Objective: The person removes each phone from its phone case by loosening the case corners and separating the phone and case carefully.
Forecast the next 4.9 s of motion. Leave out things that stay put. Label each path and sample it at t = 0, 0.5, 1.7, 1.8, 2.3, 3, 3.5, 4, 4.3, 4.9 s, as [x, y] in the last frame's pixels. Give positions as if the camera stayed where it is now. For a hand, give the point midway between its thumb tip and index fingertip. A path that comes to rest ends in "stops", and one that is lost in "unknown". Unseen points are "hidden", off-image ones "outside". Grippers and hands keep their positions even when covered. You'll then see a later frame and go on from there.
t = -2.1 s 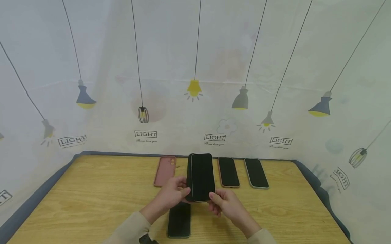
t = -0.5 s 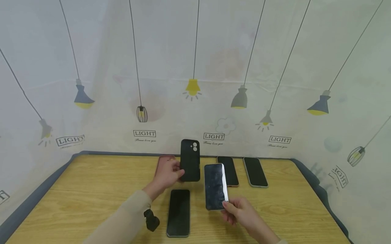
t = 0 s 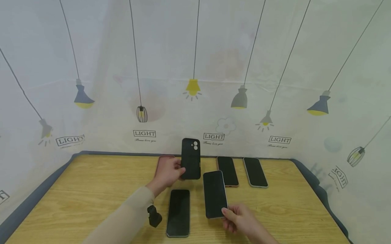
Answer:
black phone case: [191, 159] [190, 159] [191, 158] [191, 158] [191, 160] [192, 168] stops
silver-edged smartphone: [216, 195] [215, 205] [215, 212] stops
left hand: [186, 165] [186, 165] [186, 164] [186, 164] [186, 166] [188, 170] [188, 171] stops
right hand: [221, 211] [221, 221] [224, 228] [223, 229] [225, 226] [230, 215] [229, 214] [229, 214] [232, 206] [235, 188]

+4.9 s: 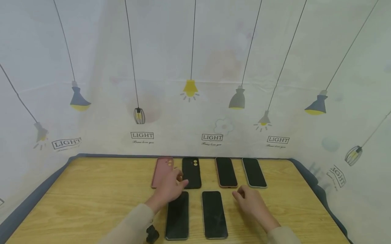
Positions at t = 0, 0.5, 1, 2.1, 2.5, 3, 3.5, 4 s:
black smartphone: [227, 172] [227, 172] [227, 172] [225, 170] [225, 172] [222, 175] [215, 178] [210, 178]
pink phone case: [227, 173] [227, 173] [227, 173] [225, 172] [225, 172] [222, 175] [215, 179] [210, 179]
left hand: [187, 175] [191, 180] [197, 186] [195, 186] [194, 184] [196, 183] [202, 184] [205, 184]
right hand: [234, 189] [235, 180] [230, 181] [229, 177] [233, 176] [230, 180] [223, 186] [218, 187]

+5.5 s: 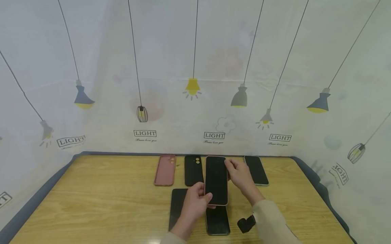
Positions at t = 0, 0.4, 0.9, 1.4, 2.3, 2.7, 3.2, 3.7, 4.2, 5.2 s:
right hand: [224, 162] [224, 162] [226, 161] [228, 162] [223, 164] [219, 183] [217, 190] [219, 191] [222, 192] [218, 190]

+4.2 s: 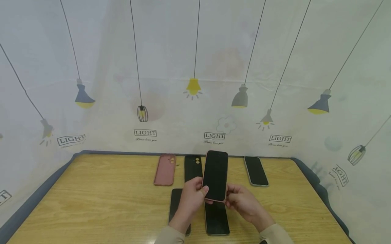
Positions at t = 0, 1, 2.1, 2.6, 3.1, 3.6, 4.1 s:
black smartphone: [216, 176] [215, 177] [213, 176] [216, 175] [216, 175] [219, 176] [226, 179]
pink phone case: [215, 176] [214, 178] [212, 176] [206, 176] [205, 177] [206, 177] [209, 178]
right hand: [222, 193] [218, 191] [218, 196] [219, 195] [223, 193] [226, 190] [234, 192]

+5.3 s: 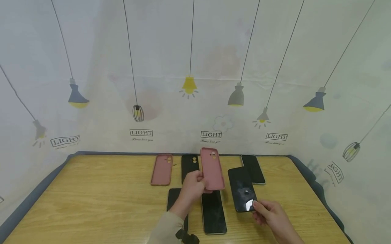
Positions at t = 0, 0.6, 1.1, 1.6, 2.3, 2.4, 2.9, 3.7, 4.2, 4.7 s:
black smartphone: [243, 189] [245, 200] [245, 206] [247, 210] stops
pink phone case: [212, 169] [214, 164] [214, 163] [217, 165] [217, 166] stops
left hand: [208, 176] [210, 171] [210, 170] [212, 170] [212, 170] [213, 170] [214, 171] [215, 172] [214, 176] [213, 176]
right hand: [249, 202] [252, 212] [250, 219] [252, 222] [254, 226] [254, 226] [259, 218] [260, 215] [257, 208] [255, 192]

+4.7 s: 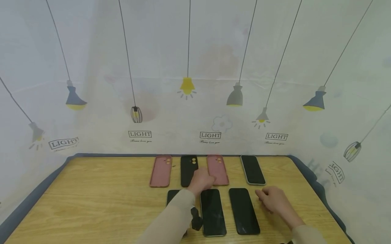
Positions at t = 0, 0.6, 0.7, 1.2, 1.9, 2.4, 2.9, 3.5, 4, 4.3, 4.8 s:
smartphone in white case: [253, 170] [253, 170] [253, 170] [251, 169] [247, 169] [232, 171] [219, 181] [214, 181] [219, 189] [222, 192] [222, 193]
left hand: [212, 177] [214, 173] [215, 175] [216, 177] [214, 177] [215, 178] [222, 183] [214, 185] [213, 193] [215, 196] [216, 197]
right hand: [255, 193] [257, 179] [256, 178] [251, 180] [252, 179] [240, 178] [226, 185] [219, 186] [230, 174] [231, 170] [232, 171]

